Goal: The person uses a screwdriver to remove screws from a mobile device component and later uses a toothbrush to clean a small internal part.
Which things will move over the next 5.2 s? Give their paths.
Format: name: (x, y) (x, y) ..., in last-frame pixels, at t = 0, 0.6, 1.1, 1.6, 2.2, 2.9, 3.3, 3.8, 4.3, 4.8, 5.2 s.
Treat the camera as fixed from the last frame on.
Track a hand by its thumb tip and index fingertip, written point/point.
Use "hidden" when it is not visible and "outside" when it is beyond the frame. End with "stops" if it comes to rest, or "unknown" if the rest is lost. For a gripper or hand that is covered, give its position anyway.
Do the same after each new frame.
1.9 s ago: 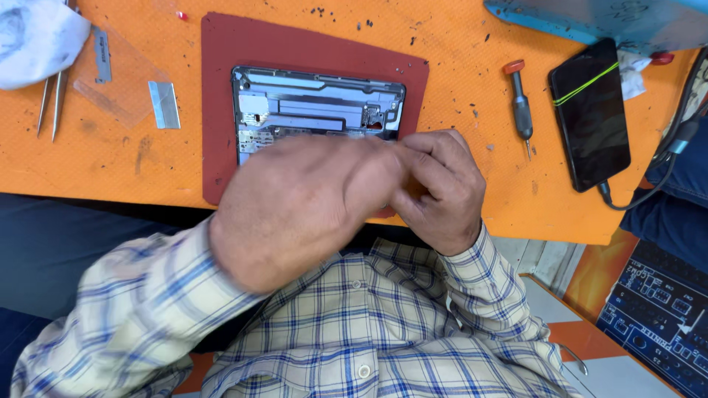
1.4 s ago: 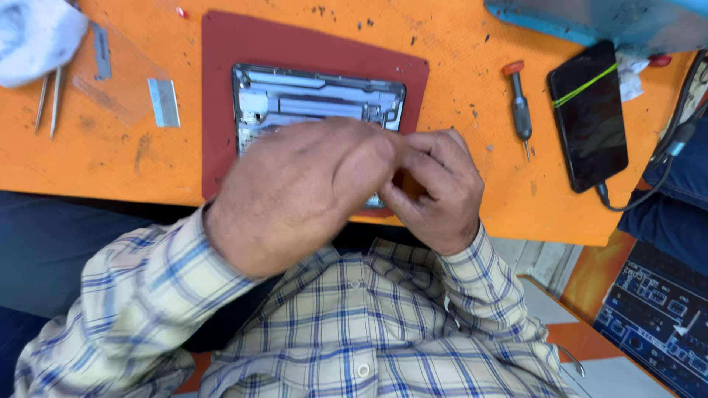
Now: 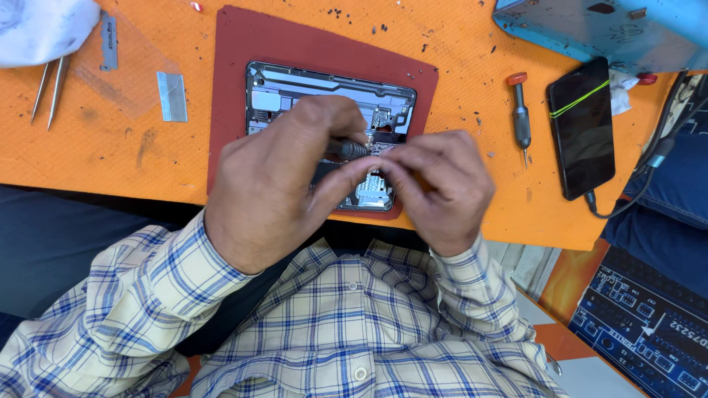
dark grey precision screwdriver: (341, 149) (213, 142) (224, 145) (259, 156) (273, 169) (256, 164) (259, 164) (254, 161) (249, 159) stops
small metal cover plate: hidden (320, 141) (320, 141) (320, 141) (318, 145) (418, 55) (417, 61) (428, 66) stops
small metal cover plate: hidden (325, 157) (325, 157) (325, 157) (325, 157) (325, 157) (325, 157) (325, 157) (322, 158) (329, 163) (348, 160)
left hand: (380, 166)/(361, 110) (268, 143)/(187, 104) (269, 138)/(205, 116) (302, 157)/(242, 133) (305, 169)/(257, 166) (292, 163)/(236, 157) (294, 164)/(240, 162) (294, 161)/(240, 149) (288, 156)/(233, 146) stops
right hand: (388, 159)/(397, 148) (420, 77)/(424, 64) (421, 88)/(426, 69) (350, 147)/(353, 131) (346, 149)/(345, 131) (435, 70)/(433, 53) (432, 82)/(427, 59) (348, 166)/(350, 146) (343, 166)/(349, 149) (345, 176)/(352, 160) (378, 161)/(373, 148)

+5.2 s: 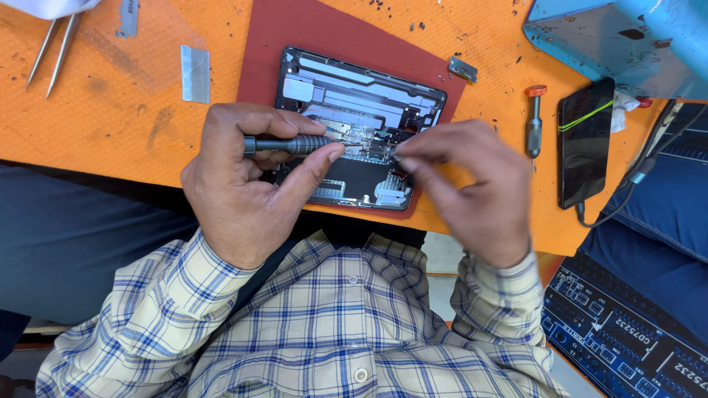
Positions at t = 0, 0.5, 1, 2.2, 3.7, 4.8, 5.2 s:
dark grey precision screwdriver: (290, 145) (288, 142) (289, 144) (357, 173) (349, 169) (243, 109) (240, 109)
small metal cover plate: (391, 157) (482, 64) (475, 48) (477, 54) stops
left hand: (330, 147)/(283, 130) (328, 145)/(280, 128) (328, 147)/(280, 119) (377, 181)/(351, 159) (368, 173)/(347, 153) (269, 105)/(213, 92) (262, 107)/(211, 94)
right hand: (413, 160)/(413, 146) (496, 68)/(497, 59) (491, 45)/(492, 39) (418, 175)/(438, 148) (411, 166)/(421, 144) (415, 171)/(426, 148) (413, 171)/(429, 150)

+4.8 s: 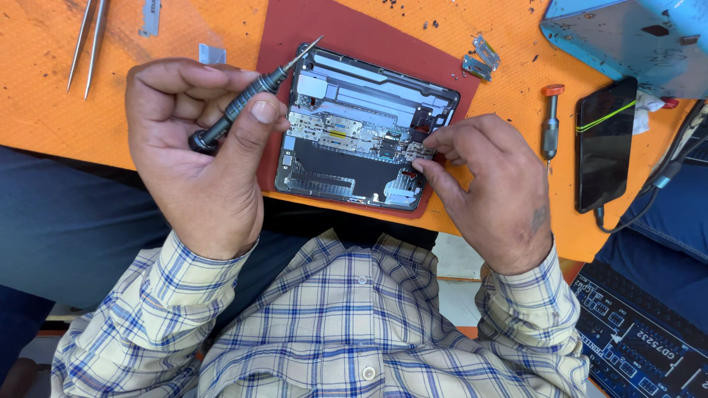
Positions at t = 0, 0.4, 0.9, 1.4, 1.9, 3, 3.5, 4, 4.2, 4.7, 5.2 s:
dark grey precision screwdriver: (246, 103) (243, 103) (250, 105) (298, 135) hidden hidden hidden hidden hidden hidden hidden
left hand: (271, 98)/(216, 86) (264, 101)/(214, 88) (268, 108)/(212, 83) (322, 131)/(308, 93) (347, 182)/(373, 146) (340, 184)/(367, 147) (338, 189)/(365, 149) (339, 183)/(366, 148) (342, 181)/(370, 148) (360, 193)/(387, 159) (365, 189)/(394, 151)
right hand: (421, 168)/(432, 144) (419, 167)/(436, 145) (425, 171)/(437, 143) (425, 171)/(436, 144) (437, 156)/(437, 140) (439, 160)/(409, 132) (419, 167)/(418, 145) (449, 156)/(454, 141) (447, 168)/(456, 150) (434, 167)/(445, 142) (435, 152)/(444, 139)

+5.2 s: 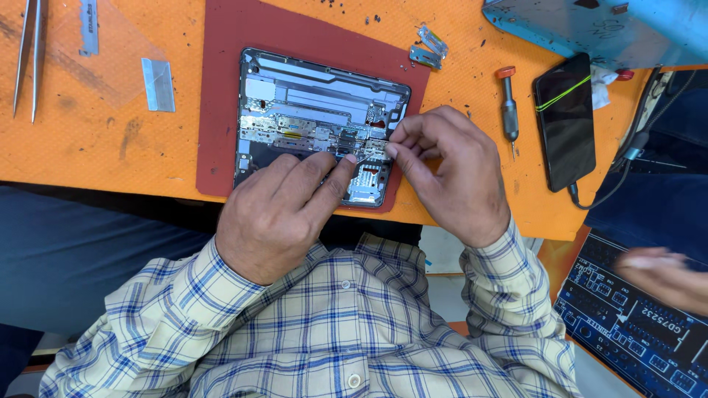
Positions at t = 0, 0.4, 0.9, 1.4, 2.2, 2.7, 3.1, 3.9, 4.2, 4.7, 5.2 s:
dark grey precision screwdriver: hidden hidden hidden hidden hidden hidden hidden (304, 175) (306, 172) (306, 171) (238, 117)
small metal hinge block: (376, 148) (376, 148) (376, 148) (376, 148) (372, 152) (371, 151) (374, 144) (384, 137) (390, 135) (430, 124) (444, 149)
left hand: (325, 194)/(347, 154) (326, 192)/(348, 155) (318, 193)/(336, 156) (317, 193)/(335, 159) (299, 199)/(315, 163) (299, 198)/(314, 164) (297, 199)/(314, 166) (301, 200)/(328, 161) (300, 199)/(326, 159) (298, 198)/(324, 158) (242, 146)/(256, 116)
right hand: (393, 150)/(400, 136) (395, 140)/(401, 129) (391, 156)/(386, 135) (378, 165)/(374, 134) (380, 166)/(385, 139) (384, 168)/(382, 157) (391, 150)/(393, 138) (400, 141)/(401, 130) (403, 137)/(406, 133) (441, 133)/(442, 125) (460, 158)/(455, 150)

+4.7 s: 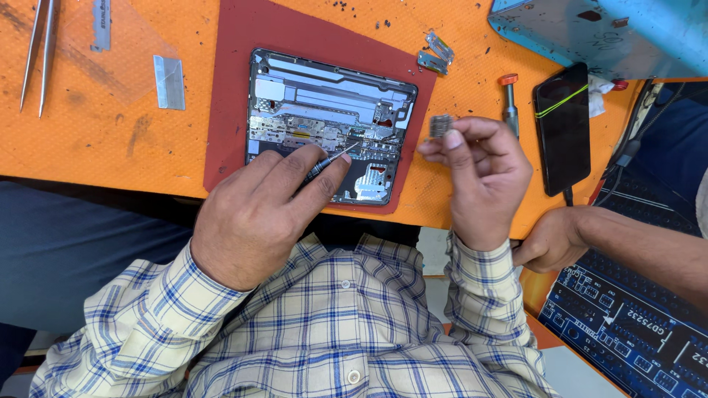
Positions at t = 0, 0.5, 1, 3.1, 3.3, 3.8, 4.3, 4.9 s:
dark grey precision screwdriver: (319, 168) (254, 110) (78, 55) (129, 105) stops
small metal hinge block: (440, 126) (453, 152) (452, 154) (457, 172) (457, 179) (449, 181) (460, 180) (476, 196)
pink and white toothbrush: hidden hidden hidden hidden (418, 236) (325, 134) (444, 222) (458, 224)
left hand: (309, 195)/(337, 155) (256, 140)/(274, 110) (97, 99)/(98, 71) (150, 198)/(153, 130) (375, 261)/(423, 232) (340, 94)/(333, 26) (416, 250)/(447, 220) (424, 259)/(463, 226)
right hand: (450, 135)/(452, 128) (468, 161)/(464, 153) (464, 160)/(468, 158) (468, 182)/(472, 169) (468, 192)/(473, 178) (462, 194)/(467, 182) (470, 196)/(475, 182) (482, 211)/(485, 198)

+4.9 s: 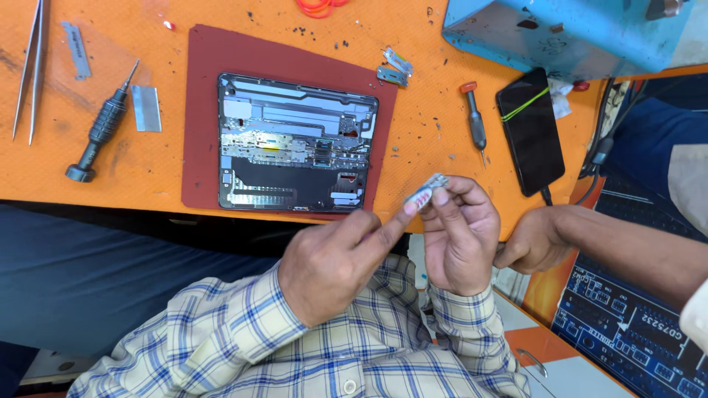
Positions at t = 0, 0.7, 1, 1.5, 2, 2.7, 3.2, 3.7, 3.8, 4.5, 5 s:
small metal hinge block: (435, 182) (438, 181) (436, 178) (433, 173) (430, 173) (441, 168) (448, 164) (424, 180) (419, 183) (417, 189) (410, 189)
pink and white toothbrush: (409, 207) (406, 194) (411, 180) (410, 199) (412, 201) (414, 185) (344, 170) (382, 197) (387, 194) (166, 196) (185, 174)
left hand: (382, 243)/(412, 207) (378, 231)/(404, 194) (379, 221)/(408, 182) (384, 230)/(417, 191) (382, 233)/(415, 198) (382, 227)/(408, 190) (334, 213)/(342, 169) (363, 234)/(377, 194) (365, 235)/(379, 194) (198, 204)/(216, 161) (200, 187)/(224, 146)
right hand: (441, 196)/(443, 184) (450, 192)/(452, 179) (425, 195)/(424, 182) (442, 186)/(444, 174) (438, 188)/(440, 175) (430, 194)/(432, 186) (461, 176)/(464, 163) (431, 188)/(429, 166) (423, 195)/(426, 172) (426, 196)/(426, 170) (419, 196)/(419, 170)

